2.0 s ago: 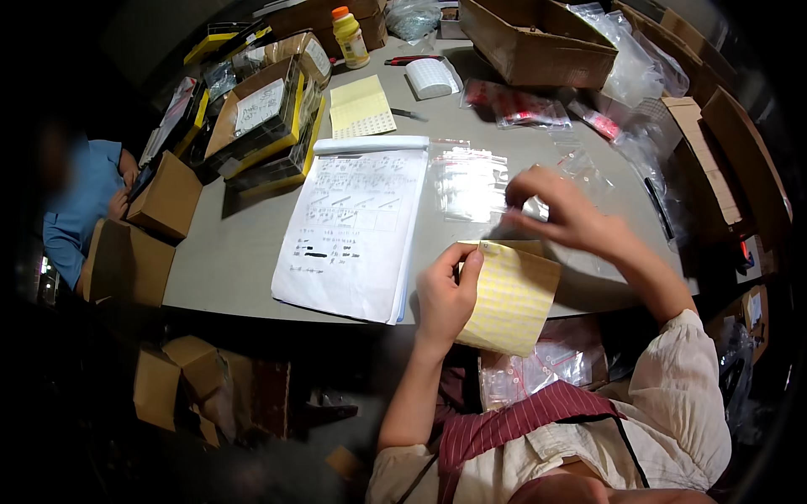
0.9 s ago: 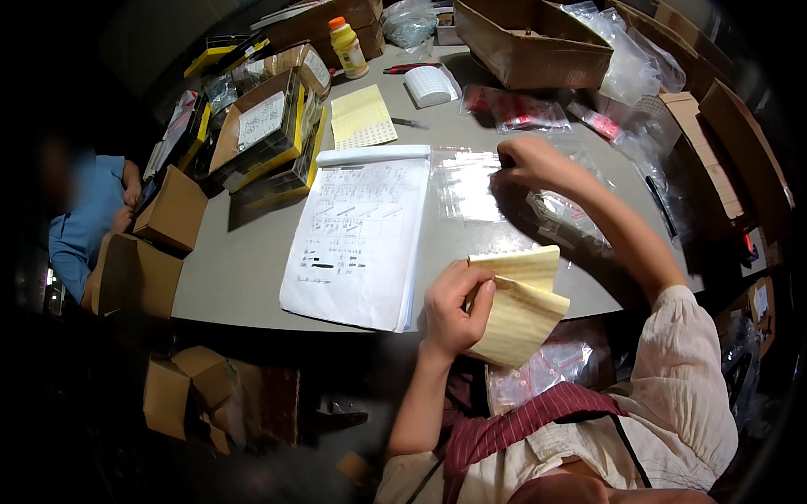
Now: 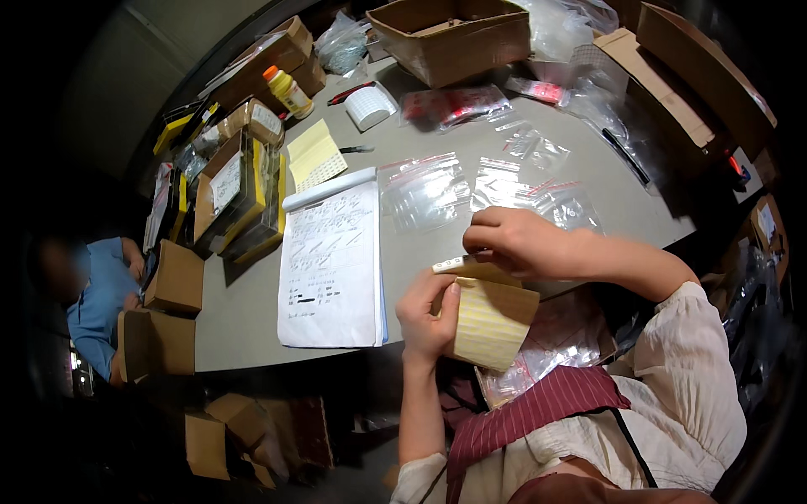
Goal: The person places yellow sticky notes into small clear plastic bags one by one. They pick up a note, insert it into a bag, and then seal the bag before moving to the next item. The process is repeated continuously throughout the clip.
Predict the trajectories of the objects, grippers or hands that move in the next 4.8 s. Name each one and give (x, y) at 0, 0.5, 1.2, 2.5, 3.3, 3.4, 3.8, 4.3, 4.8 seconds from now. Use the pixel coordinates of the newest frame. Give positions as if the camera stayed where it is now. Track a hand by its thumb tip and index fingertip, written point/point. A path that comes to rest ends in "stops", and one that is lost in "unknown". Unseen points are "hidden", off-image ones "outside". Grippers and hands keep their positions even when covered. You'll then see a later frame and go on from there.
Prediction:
right hand: (489, 265)/(482, 251) (574, 205)/(575, 197) (582, 212)/(580, 199) (471, 277)/(465, 264) (546, 147)/(542, 138) (549, 152)/(550, 142) (526, 133)/(527, 121) (522, 117)/(517, 96) (506, 178)/(495, 160)

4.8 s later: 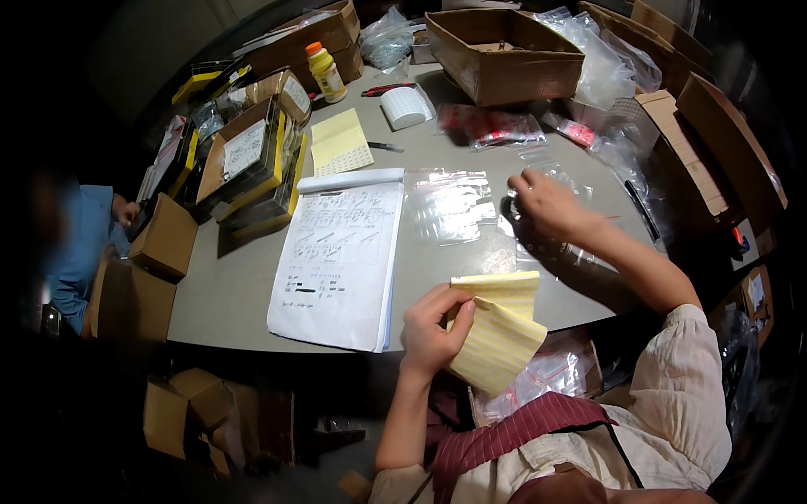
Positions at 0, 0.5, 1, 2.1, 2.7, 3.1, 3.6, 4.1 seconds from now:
yellow sticker sheets: (497, 330) (497, 343) (497, 328) (415, 344) (431, 331) (425, 325) (434, 318) (476, 300)
batch of small clear zip bags: (536, 242) (536, 242) (536, 242) (558, 270) (531, 321) (535, 376) stops
left hand: (469, 302)/(469, 299) (474, 307)/(475, 304) (469, 293)/(467, 291) (371, 301)/(382, 305) (382, 301)/(395, 300) (380, 301)/(390, 297) (386, 299)/(399, 294) (426, 282)/(429, 275)
right hand: (529, 208)/(523, 188) (475, 293)/(472, 284) (483, 195)/(484, 186) (601, 235)/(594, 200) (546, 357)/(514, 321) (611, 292)/(565, 267) (554, 277)/(549, 274) (509, 251)/(510, 237)

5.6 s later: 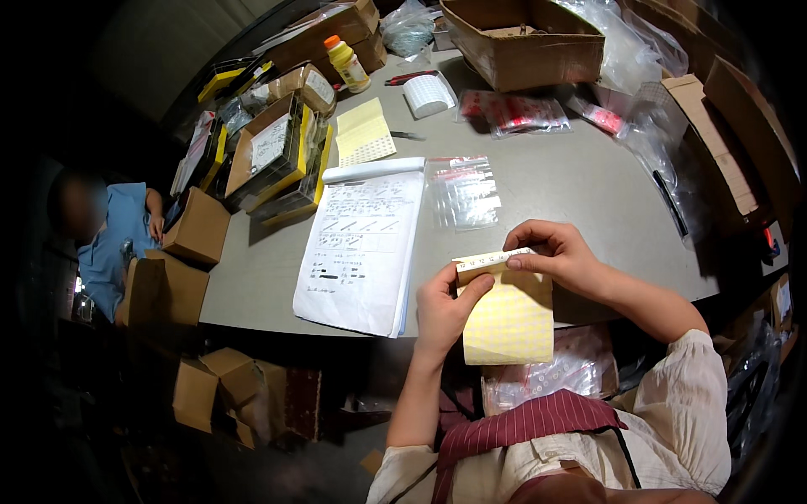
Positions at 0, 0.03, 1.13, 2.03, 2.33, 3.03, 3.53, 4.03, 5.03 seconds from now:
left hand: (488, 280)/(482, 267) (488, 280)/(482, 266) (475, 300)/(483, 284) (469, 322)/(489, 308) (485, 329)/(503, 316) (469, 302)/(473, 287) (477, 298)/(486, 280) (466, 274)/(468, 260) (454, 267)/(450, 270)
right hand: (514, 264)/(508, 253) (514, 265)/(508, 253) (531, 217)/(515, 244) (517, 289)/(503, 226) (511, 300)/(499, 251) (513, 285)/(514, 275) (514, 280)/(513, 266) (522, 249)/(516, 229) (512, 263)/(493, 249)

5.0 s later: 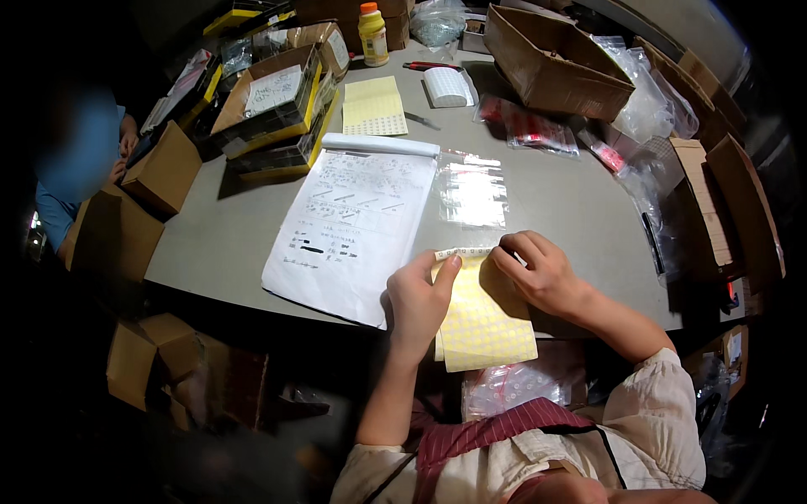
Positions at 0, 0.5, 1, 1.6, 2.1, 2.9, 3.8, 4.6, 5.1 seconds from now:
batch of small clear zip bags: (473, 190) (461, 189) (475, 189) (475, 189) (470, 187) (486, 191) (475, 198) (487, 203) (508, 194)
left hand: (451, 263)/(442, 266) (453, 259)/(444, 260) (457, 262)/(448, 263) (459, 260)/(452, 262) (461, 258)/(460, 260) (458, 258)/(453, 266) (457, 256)/(449, 273) (441, 253)/(444, 271) (459, 267)/(457, 269)
right hand: (511, 269)/(498, 251) (482, 184)/(488, 173) (539, 195)/(550, 180) (526, 191)/(530, 173) (508, 179)/(507, 156) (506, 269)/(490, 257) (469, 192)/(469, 181) (464, 172)/(455, 157) (502, 232)/(499, 220)

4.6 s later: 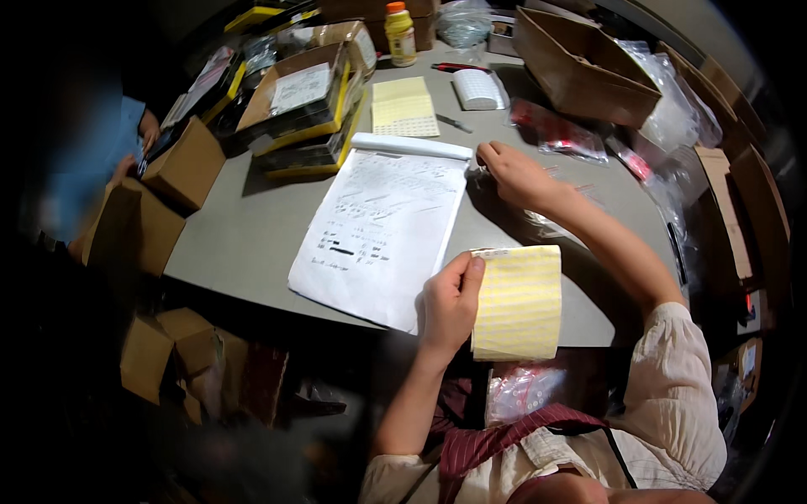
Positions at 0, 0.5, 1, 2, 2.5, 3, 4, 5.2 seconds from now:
yellow sticker sheets: (517, 304) (521, 314) (524, 336) (516, 326) (515, 323) (516, 321) (516, 319) (527, 332)
batch of small clear zip bags: (520, 208) (542, 200) stops
left hand: (475, 258)/(477, 276) (493, 272)/(491, 275) (509, 299)/(510, 292) (499, 287)/(491, 290) (495, 282)/(488, 288) (496, 282)/(488, 287) (494, 280)/(485, 289) (502, 295)/(503, 292)
right hand: (497, 175)/(488, 160) (537, 238)/(534, 227) (547, 289)/(534, 269) (585, 249)/(584, 241) (591, 223)/(597, 215) (598, 214)/(601, 208) (618, 250)/(631, 243) (564, 283)/(567, 270)

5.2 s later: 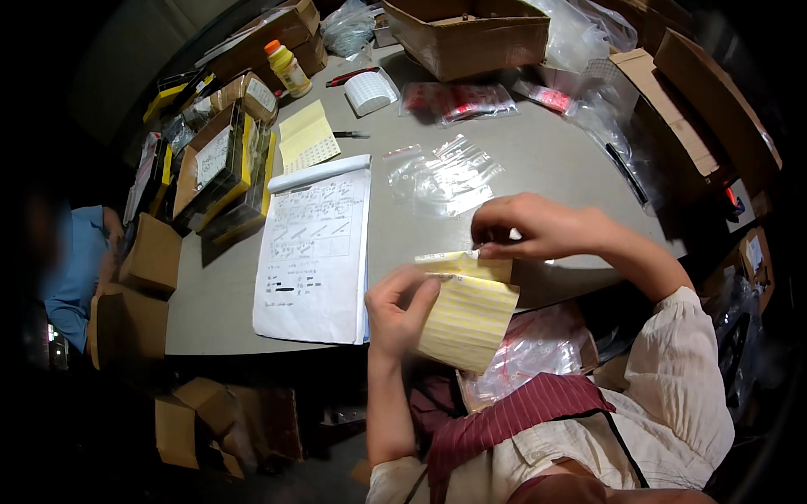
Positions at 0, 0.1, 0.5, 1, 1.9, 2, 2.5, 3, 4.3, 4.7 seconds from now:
yellow sticker sheets: (467, 312) (464, 315) (460, 312) (461, 299) (461, 300) (460, 303) (455, 297) (456, 292) (419, 291) (415, 286)
batch of small clear zip bags: (451, 176) (451, 176) (451, 176) (457, 175) (452, 179) (452, 179) (452, 179) (450, 181) (518, 272) (512, 284)
left hand: (431, 284)/(434, 281) (431, 285)/(432, 282) (431, 276)/(429, 274) (426, 271)/(424, 273) (426, 271)/(423, 268) (427, 271)/(423, 268) (418, 266)/(419, 273) (418, 263)/(418, 266) (358, 272)/(367, 258) (356, 272)/(367, 254)
right hand: (487, 253)/(491, 238) (479, 262)/(479, 247) (490, 260)/(476, 249) (494, 157)/(500, 143) (479, 235)/(475, 218) (485, 245)/(475, 228) (484, 239)/(470, 232) (468, 188)/(476, 168) (529, 272)/(503, 239) (522, 309)/(498, 276)

